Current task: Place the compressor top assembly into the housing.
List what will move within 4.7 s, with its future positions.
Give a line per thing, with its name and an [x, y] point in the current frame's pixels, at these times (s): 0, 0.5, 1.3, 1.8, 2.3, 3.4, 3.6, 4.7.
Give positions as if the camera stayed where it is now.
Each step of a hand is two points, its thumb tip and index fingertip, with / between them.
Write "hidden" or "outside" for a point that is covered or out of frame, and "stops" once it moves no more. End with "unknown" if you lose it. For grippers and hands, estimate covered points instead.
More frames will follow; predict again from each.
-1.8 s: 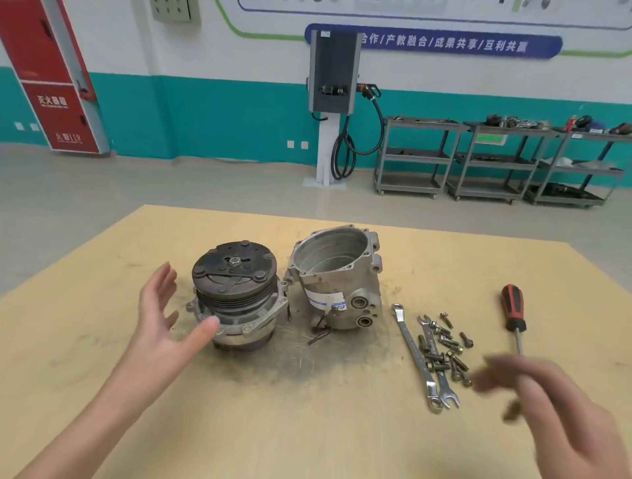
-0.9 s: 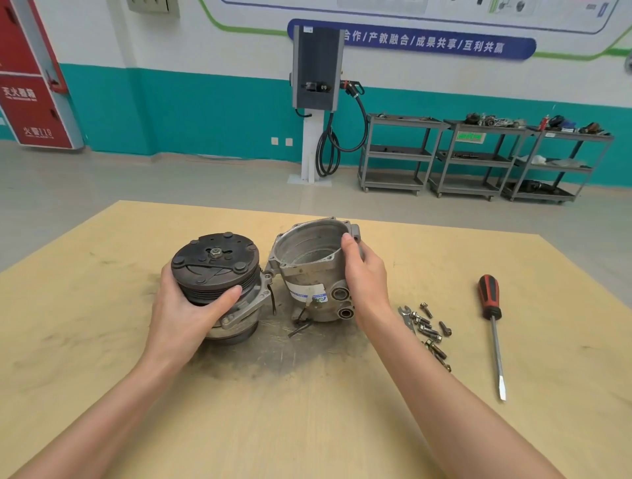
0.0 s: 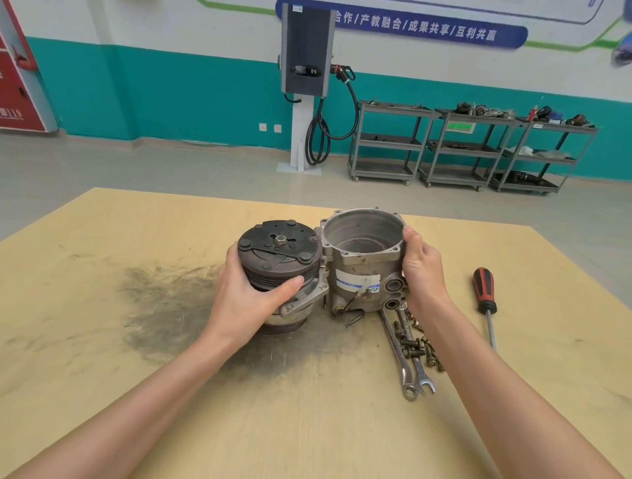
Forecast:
compressor top assembly with black pulley: [282, 273] [280, 275] [279, 277] [280, 276] [279, 277] [279, 278] [277, 279] [251, 279]
silver compressor housing: [363, 263] [372, 264] [362, 263] [364, 263] [378, 263] [368, 287] stops
left hand: [301, 281]/[263, 240] [283, 300]/[247, 237] [262, 318]/[229, 256] [269, 323]/[229, 258] [270, 324]/[229, 258] [267, 319]/[223, 261] [266, 321]/[222, 260] [233, 307]/[176, 256]
right hand: [405, 226]/[384, 239] [414, 234]/[395, 239] [400, 228]/[383, 238] [398, 235]/[388, 245] [411, 231]/[401, 224] [360, 208]/[372, 177] [271, 287]/[256, 212] [196, 269]/[232, 221]

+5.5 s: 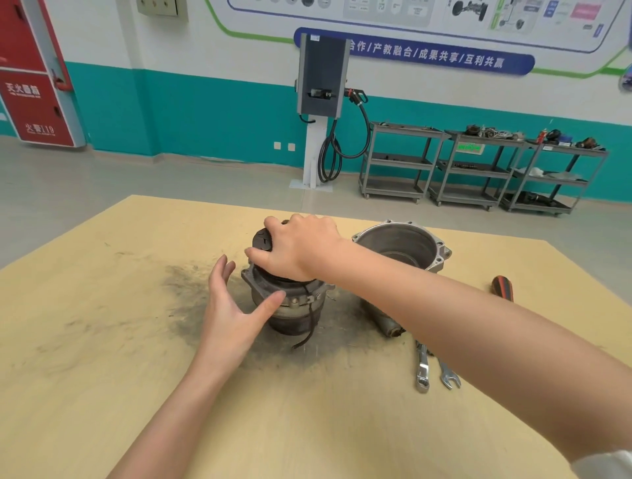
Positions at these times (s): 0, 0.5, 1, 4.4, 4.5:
left hand: [282, 295]/[226, 251] [290, 301]/[231, 250] [296, 310]/[239, 256] [404, 303]/[354, 252] [404, 297]/[357, 255]
right hand: [245, 244]/[272, 225] [269, 285]/[257, 224] [291, 284]/[250, 242] unknown

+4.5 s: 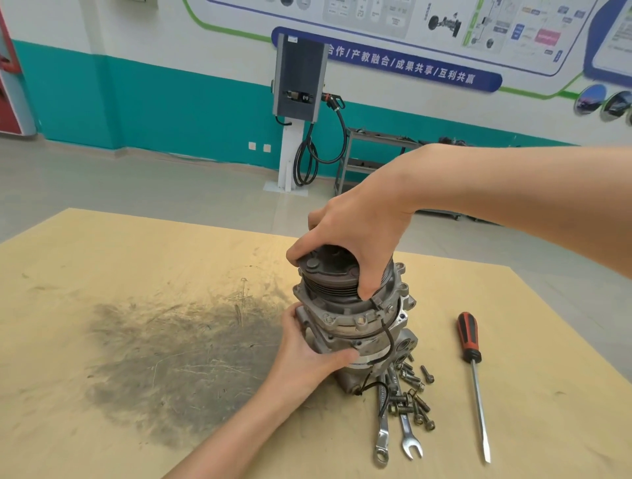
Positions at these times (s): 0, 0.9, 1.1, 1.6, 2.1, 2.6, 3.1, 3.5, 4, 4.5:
compressor top assembly with black pulley: hidden [323, 282] [324, 282] [342, 282] [341, 302] [335, 290] [350, 296] [352, 301] [360, 297] [349, 300]
silver compressor housing: [359, 350] [330, 362] [322, 371] [326, 370] [324, 373] [325, 369] [334, 377] [332, 377] [340, 379] [329, 376]
left hand: [364, 360]/[317, 303] [305, 372]/[280, 308] [298, 374]/[274, 308] [305, 361]/[281, 300] [310, 359]/[287, 298] [300, 359]/[281, 301] [313, 368]/[294, 304] [315, 367]/[295, 298] [356, 371]/[310, 268] [335, 379]/[289, 270]

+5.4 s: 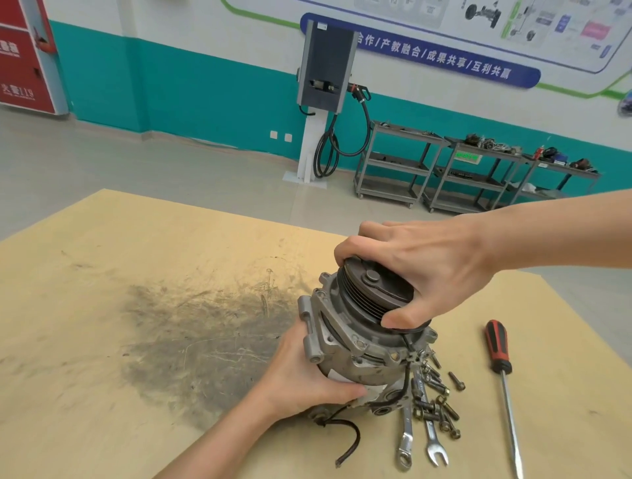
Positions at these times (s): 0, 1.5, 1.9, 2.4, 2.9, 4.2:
compressor top assembly with black pulley: [378, 301] [388, 298] [388, 299] [384, 298] [375, 300] [366, 296]
left hand: [365, 379]/[349, 314] [376, 390]/[354, 307] [373, 388]/[350, 309] [373, 391]/[351, 311] [359, 342]/[332, 268] [341, 345]/[307, 268]
right hand: [375, 320]/[334, 262] [362, 305]/[346, 254] [364, 308]/[342, 257] [356, 307]/[338, 257] [341, 304]/[327, 252] [441, 285]/[387, 277]

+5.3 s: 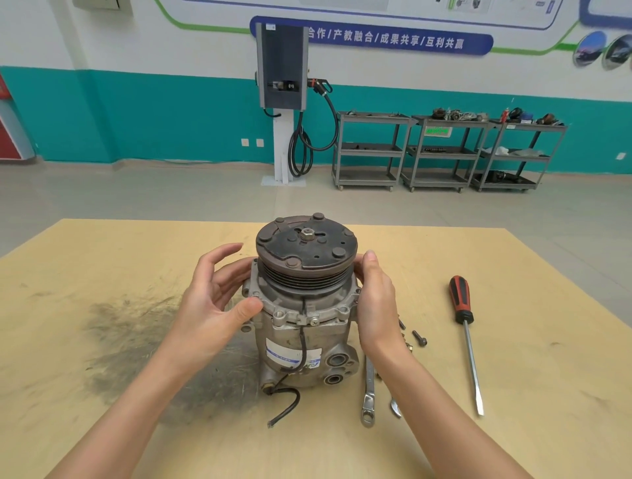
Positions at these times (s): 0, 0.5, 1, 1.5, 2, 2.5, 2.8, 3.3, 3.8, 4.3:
compressor top assembly with black pulley: [306, 266] [310, 266] [311, 266] [295, 268] [282, 270] [289, 268] [317, 267] [321, 265] [308, 266] [287, 264]
silver compressor housing: [305, 346] [306, 346] [306, 346] [299, 349] [290, 352] [291, 352] [304, 351] [307, 347] [301, 349] [292, 345]
left hand: [268, 304]/[247, 247] [269, 295]/[249, 249] [268, 304]/[252, 249] [257, 306]/[238, 247] [245, 306]/[230, 248] [255, 302]/[238, 245] [279, 293]/[259, 238] [274, 290]/[259, 237] [280, 370]/[240, 265] [292, 348]/[293, 323]
right hand: [372, 254]/[331, 258] [381, 266]/[344, 255] [376, 256]/[337, 256] [341, 277]/[335, 246] [326, 285]/[343, 235] [337, 281]/[353, 239] [357, 288]/[364, 250] [358, 289]/[363, 252] [354, 290]/[360, 246] [332, 288]/[345, 240]

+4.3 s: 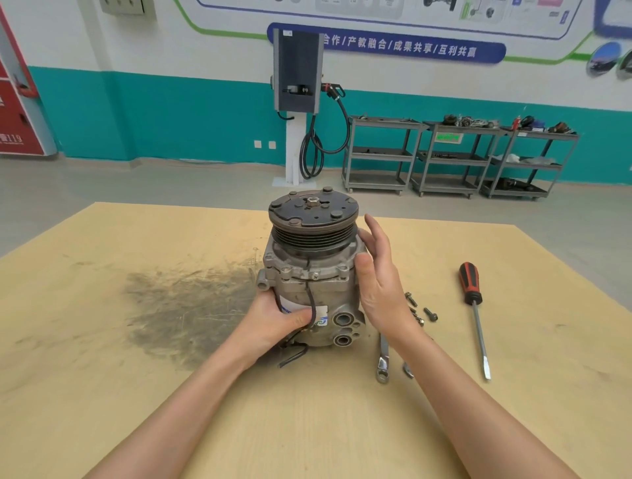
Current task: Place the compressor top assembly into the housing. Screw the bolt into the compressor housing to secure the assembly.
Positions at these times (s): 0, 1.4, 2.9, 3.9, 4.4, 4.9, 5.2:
compressor top assembly with black pulley: [313, 233] [283, 235] stops
silver compressor housing: [316, 305] [304, 303] [311, 293] stops
short metal bolt: hidden hidden [403, 345] [402, 345] [435, 304] hidden hidden
left hand: [314, 313]/[315, 290] [315, 312]/[318, 305] [312, 305]/[287, 271] [301, 307]/[284, 276] [302, 308]/[287, 275] stops
right hand: [358, 246]/[366, 213] [371, 301]/[366, 276] [408, 328]/[404, 323] [395, 350]/[396, 338] [437, 301]/[438, 304] [382, 322]/[401, 317] [384, 310]/[400, 318]

